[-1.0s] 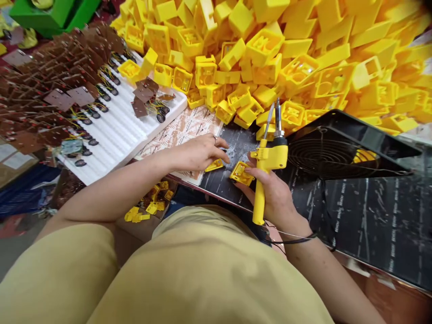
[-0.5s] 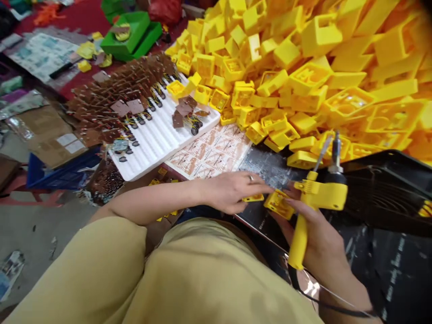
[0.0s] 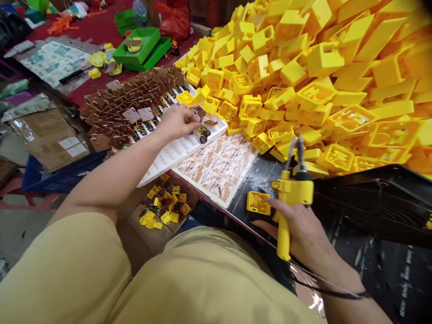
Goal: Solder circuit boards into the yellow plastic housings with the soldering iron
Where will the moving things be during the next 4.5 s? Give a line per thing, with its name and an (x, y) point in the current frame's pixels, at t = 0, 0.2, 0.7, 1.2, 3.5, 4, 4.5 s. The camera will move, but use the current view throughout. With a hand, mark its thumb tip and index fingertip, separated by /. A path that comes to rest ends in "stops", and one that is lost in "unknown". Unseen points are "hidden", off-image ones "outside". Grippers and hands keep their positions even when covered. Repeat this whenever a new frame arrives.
yellow soldering iron: (292, 194) (295, 193) (344, 224) hidden (325, 242) (338, 234) (351, 225)
small wired circuit board: (198, 113) (200, 91) hidden hidden hidden hidden (239, 187)
left hand: (197, 122)/(194, 122) (212, 79)/(204, 87) (252, 191)/(250, 194) (254, 195)/(252, 197) (259, 188)/(257, 188) (259, 187)/(257, 189) (230, 137)/(232, 130)
right hand: (261, 219)/(267, 203) (263, 209)/(268, 198) (300, 230)/(308, 225) unknown

